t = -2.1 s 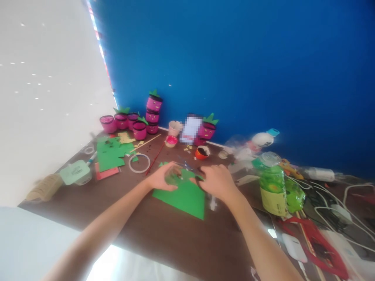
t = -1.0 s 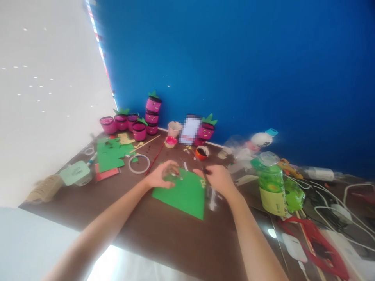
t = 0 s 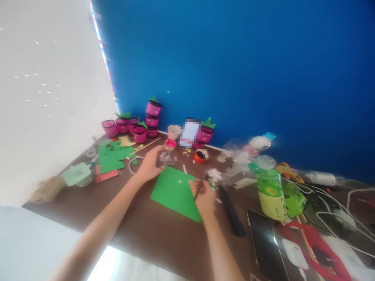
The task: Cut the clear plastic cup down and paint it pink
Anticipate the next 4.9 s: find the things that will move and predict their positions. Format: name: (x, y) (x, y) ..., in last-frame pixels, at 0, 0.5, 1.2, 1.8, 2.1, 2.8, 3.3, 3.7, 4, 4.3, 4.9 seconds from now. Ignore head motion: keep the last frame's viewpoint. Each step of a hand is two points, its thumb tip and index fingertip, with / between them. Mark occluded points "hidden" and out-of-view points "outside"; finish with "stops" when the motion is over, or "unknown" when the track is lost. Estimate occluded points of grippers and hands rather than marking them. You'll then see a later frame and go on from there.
clear plastic cup: (166, 158) (173, 154) (171, 153) (169, 154) (169, 152) (167, 168) (164, 178) (164, 177) (165, 177) (164, 177) (164, 160)
black-handled scissors: (200, 183) (194, 183) (196, 183) (194, 183) (195, 183) (188, 186) (184, 188) (185, 188) (189, 188) (183, 188) (189, 186)
left hand: (165, 165)/(165, 146) (169, 159)/(185, 161) (177, 162)/(168, 142) (175, 163)/(163, 142) (177, 156)/(170, 145) (164, 167)/(174, 166) (165, 173)/(175, 179) (164, 173)/(175, 177) (164, 172)/(175, 176) (165, 173)/(175, 177) (156, 156)/(169, 153)
right hand: (190, 181)/(194, 182) (188, 182)/(190, 184) (189, 182)/(190, 185) (187, 182)/(191, 186) (187, 182)/(191, 186) (181, 188)/(190, 194) (179, 191)/(191, 198) (181, 190)/(194, 201) (180, 191)/(191, 198) (177, 192)/(190, 200) (183, 184)/(178, 196)

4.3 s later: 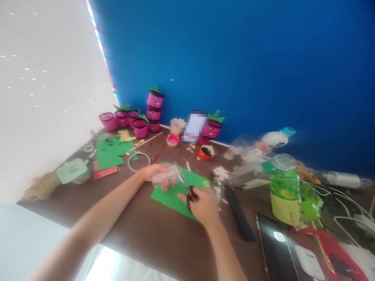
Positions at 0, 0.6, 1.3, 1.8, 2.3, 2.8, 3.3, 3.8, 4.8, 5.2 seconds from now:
clear plastic cup: (166, 176) (166, 158) (168, 162) (172, 161) (174, 162) (175, 163) (176, 162) (163, 151) (166, 158) (172, 160)
black-handled scissors: (187, 188) (194, 187) (181, 188) (179, 188) (184, 186) (185, 185) (186, 184) (196, 186) (194, 184) (195, 172)
left hand: (167, 172)/(178, 176) (158, 153)/(171, 150) (164, 164)/(173, 151) (171, 165)/(173, 152) (174, 169)/(172, 153) (176, 172)/(173, 154) (175, 172)/(173, 152) (165, 157)/(158, 144) (169, 158)/(162, 157) (173, 162)/(170, 162)
right hand: (180, 192)/(194, 202) (187, 185)/(181, 197) (183, 187)/(167, 206) (173, 186)/(165, 198) (179, 185)/(173, 200) (179, 183)/(178, 205) (179, 183)/(180, 205) (189, 181)/(183, 198) (183, 179)/(183, 184) (183, 164)/(184, 168)

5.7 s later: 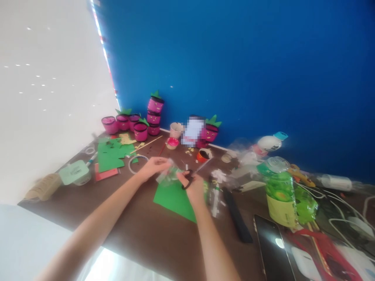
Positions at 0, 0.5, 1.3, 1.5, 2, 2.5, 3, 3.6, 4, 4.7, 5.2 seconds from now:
clear plastic cup: (168, 174) (169, 176) (169, 177) (170, 177) (173, 175) (177, 167) (177, 166) (178, 167) (177, 166) (179, 167) (167, 155)
left hand: (170, 165)/(172, 163) (172, 169)/(172, 167) (172, 167)/(174, 168) (172, 168)/(174, 168) (171, 167)/(173, 165) (172, 168)/(175, 160) (174, 171)/(173, 167) (174, 170)/(173, 169) (173, 170)/(172, 169) (174, 174)/(175, 161) (166, 161)/(161, 148)
right hand: (178, 173)/(182, 177) (180, 173)/(183, 176) (180, 173)/(184, 177) (181, 173)/(185, 176) (183, 173)/(181, 181) (178, 174)/(182, 174) (179, 173)/(182, 175) (180, 173)/(183, 175) (179, 173)/(182, 174) (185, 172)/(186, 175) (182, 174)/(184, 181)

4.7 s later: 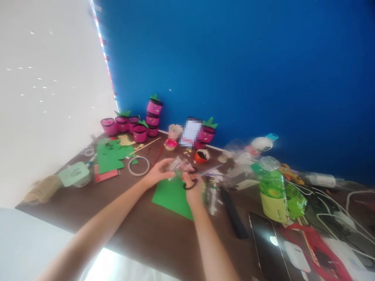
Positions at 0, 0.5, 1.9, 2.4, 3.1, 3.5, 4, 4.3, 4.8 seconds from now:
clear plastic cup: (178, 167) (166, 155) (163, 156) (164, 158) stops
black-handled scissors: (195, 177) (190, 174) (176, 175) (175, 176) (176, 177) stops
left hand: (174, 174)/(175, 161) (166, 162)/(160, 148) (160, 153)/(157, 147) (163, 155)/(161, 150) (161, 155)/(158, 151) (163, 156)/(158, 152) stops
right hand: (184, 171)/(185, 175) (181, 174)/(183, 180) (171, 178)/(179, 185) (170, 179)/(179, 188) stops

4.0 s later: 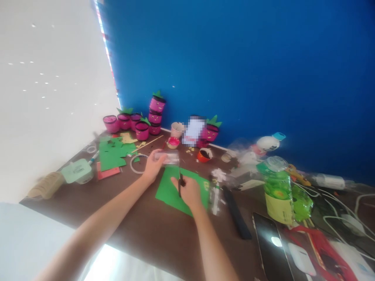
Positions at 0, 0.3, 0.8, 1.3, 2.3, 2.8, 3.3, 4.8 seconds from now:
black-handled scissors: (180, 176) (181, 177) (181, 177) (181, 177) (184, 177) (180, 179) (180, 179) (195, 174)
left hand: (166, 155)/(162, 151) (167, 156)/(163, 151) (167, 156)/(162, 151) (166, 155)/(162, 151) (166, 156)/(160, 151) (167, 157)/(161, 151) (167, 157)/(160, 152) (175, 175)/(173, 144)
right hand: (173, 178)/(180, 188) (173, 178)/(181, 189) (173, 177)/(182, 190) (173, 178)/(181, 187) (176, 175)/(183, 190) (172, 180)/(181, 191) (172, 178)/(181, 191) (187, 177)/(195, 174)

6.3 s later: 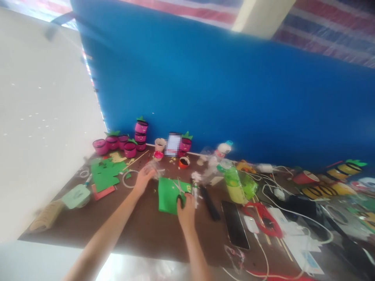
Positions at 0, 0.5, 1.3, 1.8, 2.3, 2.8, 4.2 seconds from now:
clear plastic cup: (152, 170) (152, 169) (164, 175) (164, 175) (162, 174) stops
black-handled scissors: (181, 194) (181, 192) (172, 193) (172, 194) (171, 192) stops
left hand: (154, 169)/(152, 165) (149, 167)/(152, 166) (160, 181)/(160, 170) (162, 181)/(161, 172) (161, 178)/(160, 172) (161, 180)/(159, 171) (159, 176)/(159, 171)
right hand: (182, 199)/(182, 194) (185, 199)/(184, 198) (168, 191)/(169, 201) (167, 191)/(169, 204) (167, 190)/(169, 203) (167, 188)/(166, 202) (164, 189)/(169, 201)

